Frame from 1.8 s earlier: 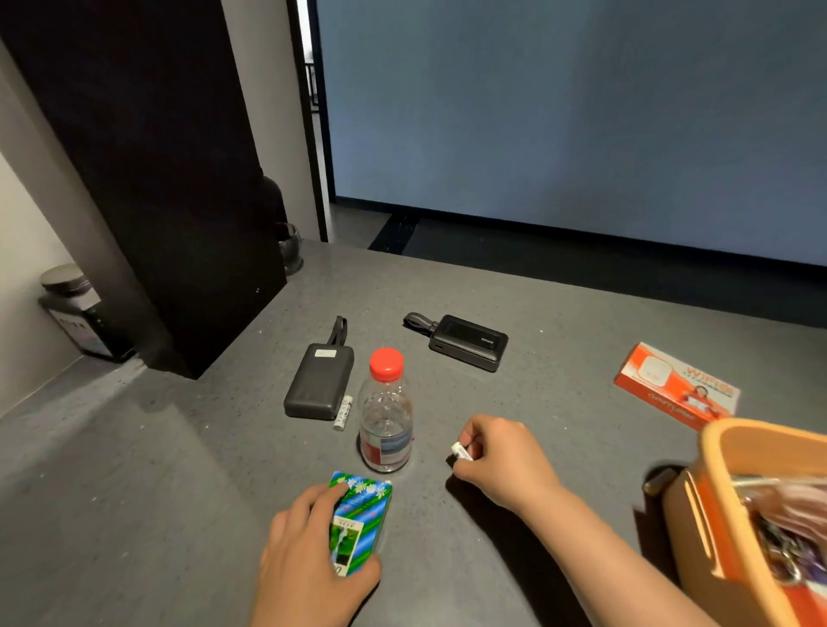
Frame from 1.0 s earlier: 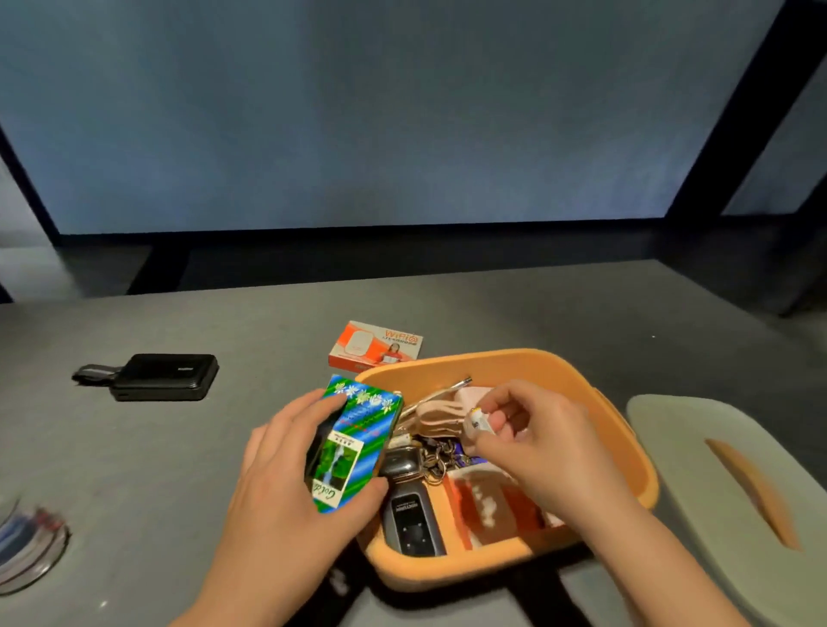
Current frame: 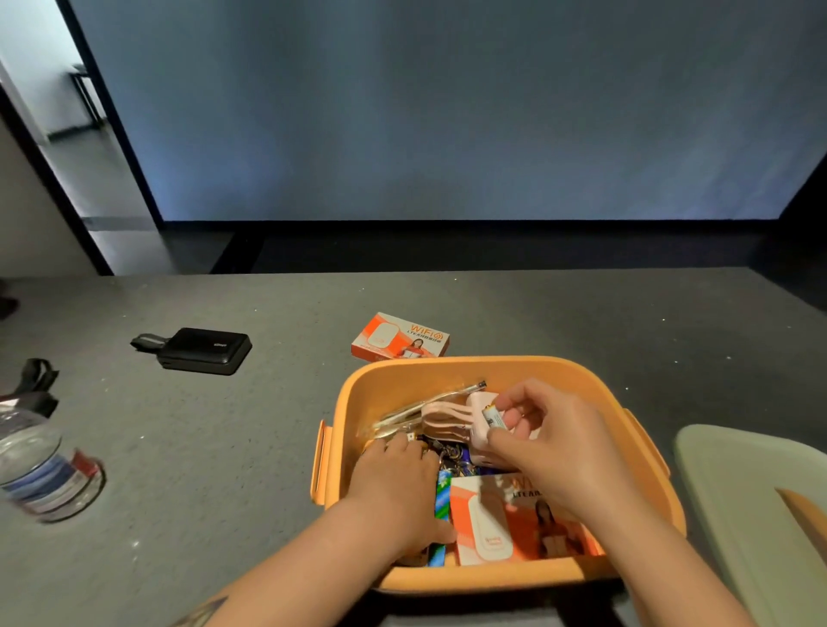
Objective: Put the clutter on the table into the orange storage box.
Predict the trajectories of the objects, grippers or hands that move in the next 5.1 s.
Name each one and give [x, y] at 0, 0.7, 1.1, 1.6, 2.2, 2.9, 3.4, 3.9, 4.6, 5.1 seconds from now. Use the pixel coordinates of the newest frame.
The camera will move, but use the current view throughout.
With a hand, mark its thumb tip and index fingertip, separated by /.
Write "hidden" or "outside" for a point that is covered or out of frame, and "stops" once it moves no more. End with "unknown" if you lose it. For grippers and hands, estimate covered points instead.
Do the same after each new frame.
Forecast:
small white battery: [495, 418] [399, 438] hidden hidden hidden hidden hidden [387, 449] stops
black power bank with white sticker: [23, 407] [23, 407] [23, 407] [23, 407] [23, 407] [6, 423] [78, 407] [205, 379] [385, 418] [447, 427]
glossy black power bank: [204, 350] [204, 350] [204, 350] [204, 350] [204, 350] [196, 354] [209, 368] [506, 425] [527, 516] [531, 533]
left hand: [457, 526]/[430, 451] [350, 453]/[345, 402] [345, 447]/[337, 399] [227, 513]/[206, 466] outside [33, 431]/outside unknown
right hand: [489, 436]/[492, 416] [405, 450]/[400, 432] [402, 440]/[388, 439] [250, 437]/[253, 408] [124, 390]/[135, 360] [177, 381]/[213, 346] [178, 403]/[225, 341] [480, 482]/[488, 387] [536, 558]/[519, 500] [496, 450]/[479, 413]

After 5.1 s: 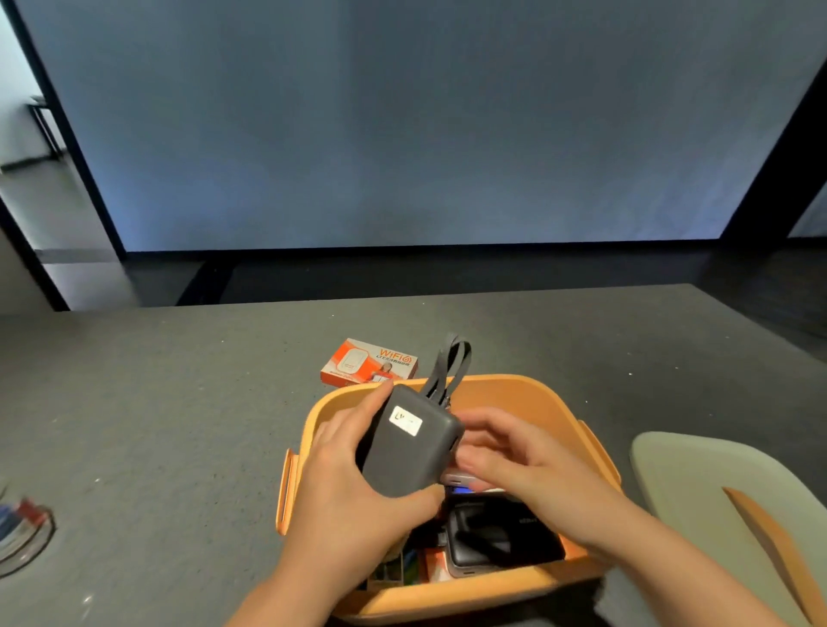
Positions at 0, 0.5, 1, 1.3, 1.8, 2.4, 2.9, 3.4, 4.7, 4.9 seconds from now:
small white battery: outside outside outside outside outside outside outside outside [427, 428] [493, 433]
black power bank with white sticker: [407, 446] [461, 486] [527, 477] [504, 504] [501, 504] hidden hidden hidden [511, 512] [511, 512]
water bottle with red cap: [15, 533] [15, 533] [15, 533] [15, 533] [15, 533] [15, 533] [18, 497] outside [246, 413] [277, 400]
left hand: [449, 506]/[403, 379] [494, 548]/[455, 397] [414, 487]/[410, 482] [414, 482]/[410, 480] [401, 480]/[401, 472] outside [18, 519]/outside outside [250, 468]/[213, 393] [294, 452]/[255, 380]
right hand: [453, 466]/[438, 432] [463, 516]/[445, 439] [508, 535]/[512, 450] [489, 563]/[477, 472] [473, 563]/[457, 475] [53, 617]/[50, 582] [31, 535]/outside outside [425, 441]/[425, 424] [489, 447]/[488, 435]

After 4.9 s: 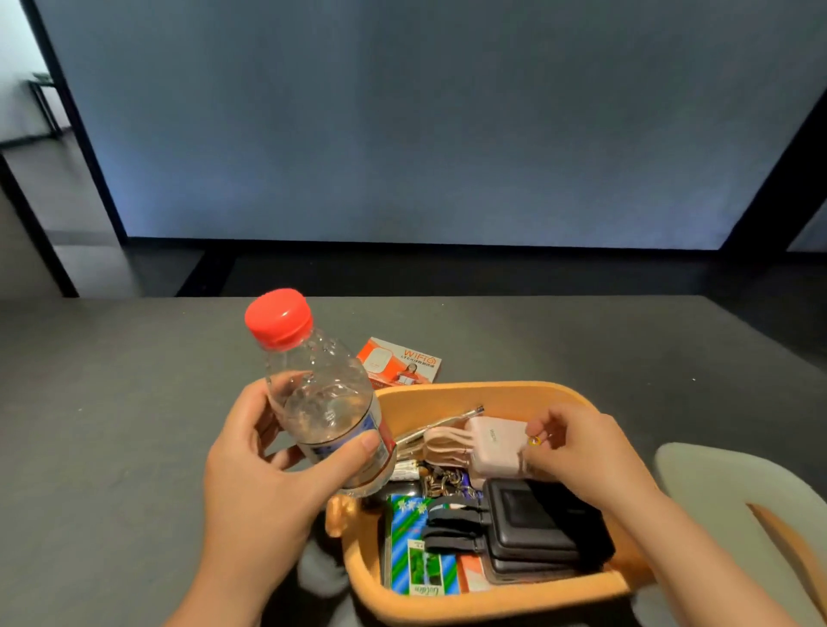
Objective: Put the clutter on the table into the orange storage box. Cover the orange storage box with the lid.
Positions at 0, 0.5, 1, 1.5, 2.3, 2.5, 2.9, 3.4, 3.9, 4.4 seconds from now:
small white battery: [536, 441] [539, 458] [542, 477] [542, 477] hidden hidden hidden hidden hidden hidden
water bottle with red cap: [327, 401] [426, 460] [420, 498] [403, 511] [399, 488] stops
orange and white WiFi box: [401, 365] [401, 365] [401, 365] [401, 365] [393, 369] [389, 373] [387, 360] [482, 375] [503, 470] [524, 469]
left hand: [378, 459]/[328, 383] [477, 498]/[418, 418] [394, 472]/[379, 426] [379, 469]/[377, 433] [389, 399]/[402, 386] [391, 394]/[399, 379] [392, 392]/[400, 379] [387, 438]/[366, 395] [395, 462]/[367, 408] [415, 475]/[407, 419]
right hand: [530, 454]/[530, 442] [499, 439]/[501, 434] [406, 474]/[414, 454] [395, 492]/[399, 434] [403, 361]/[401, 339] [387, 384]/[389, 341] [388, 379]/[388, 326] [493, 421]/[481, 329] [539, 519]/[493, 424] [595, 453]/[595, 406]

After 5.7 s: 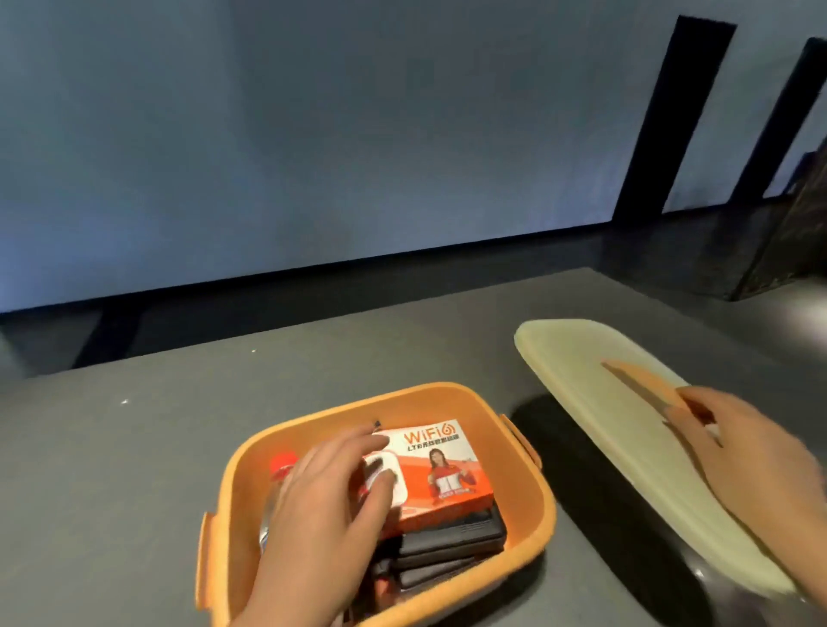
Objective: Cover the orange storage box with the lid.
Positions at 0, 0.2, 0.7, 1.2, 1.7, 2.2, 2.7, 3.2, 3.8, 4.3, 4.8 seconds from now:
cream lid with orange handle: [653, 433] [514, 428] [363, 512] [366, 509] stops
left hand: [394, 476]/[399, 442] [263, 465]/[267, 436] [259, 539]/[273, 491] [428, 483]/[432, 434] [450, 509]/[452, 477] [449, 507]/[451, 476] [424, 494]/[427, 452] [267, 537]/[206, 508] [255, 545]/[200, 499] [253, 541]/[209, 492] [268, 539]/[218, 487]
right hand: [661, 417]/[664, 400] [546, 407]/[534, 383] [397, 467]/[379, 448] [443, 450]/[429, 444] [490, 449]/[490, 447] [487, 451]/[484, 427] [481, 456]/[491, 413] [469, 451]/[491, 407] [326, 522]/[307, 460] [325, 524]/[310, 460] [472, 448]/[461, 415]

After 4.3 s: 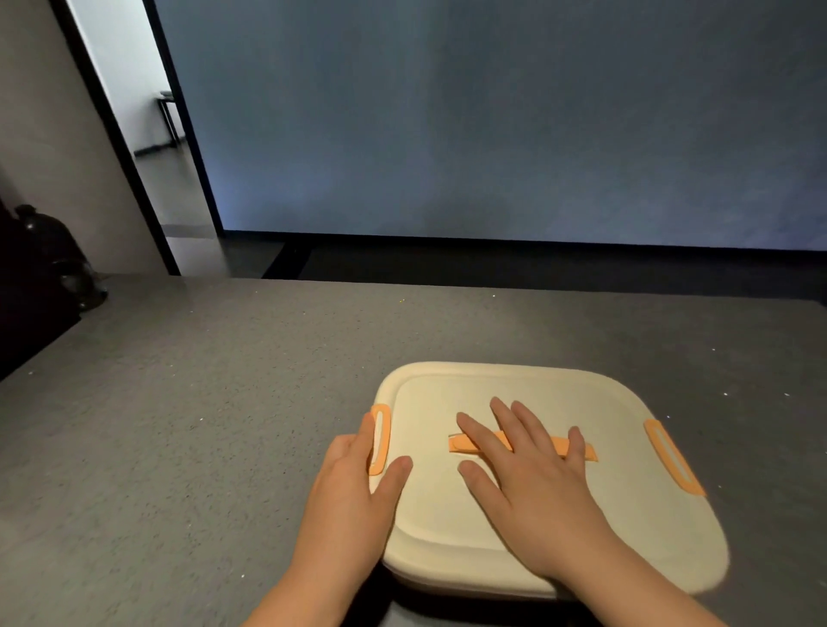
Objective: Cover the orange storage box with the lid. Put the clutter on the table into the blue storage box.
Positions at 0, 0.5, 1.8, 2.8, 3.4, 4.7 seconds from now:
left hand: [406, 451]/[378, 398] [414, 456]/[382, 397] outside unknown
right hand: [474, 462]/[462, 404] [629, 454]/[623, 417] outside unknown

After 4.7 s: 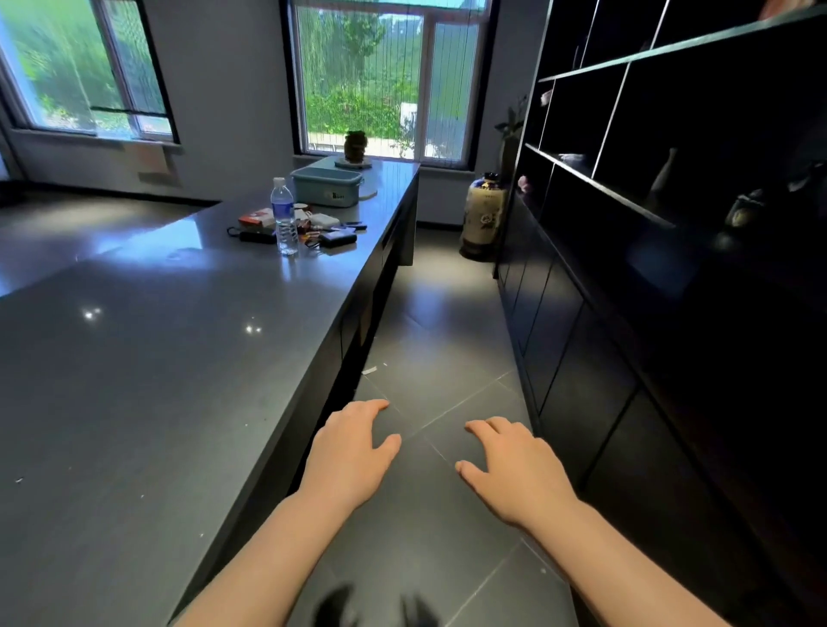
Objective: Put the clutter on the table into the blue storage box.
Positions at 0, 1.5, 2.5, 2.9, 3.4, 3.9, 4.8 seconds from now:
blue storage box: [327, 185] [327, 185] [327, 185] [327, 185] [338, 194] [335, 204] [329, 208]
left hand: [398, 428]/[387, 392] [389, 222]/[383, 216] [370, 195]/[361, 191] [352, 192]/[343, 189] [350, 184]/[341, 179] [365, 172]/[353, 176] [353, 197]/[344, 193]
right hand: [456, 454]/[463, 415] [407, 223]/[406, 216] [389, 193]/[384, 189] [358, 177]/[352, 170] [360, 180]/[353, 184] [371, 176]/[366, 180] [368, 185]/[361, 184]

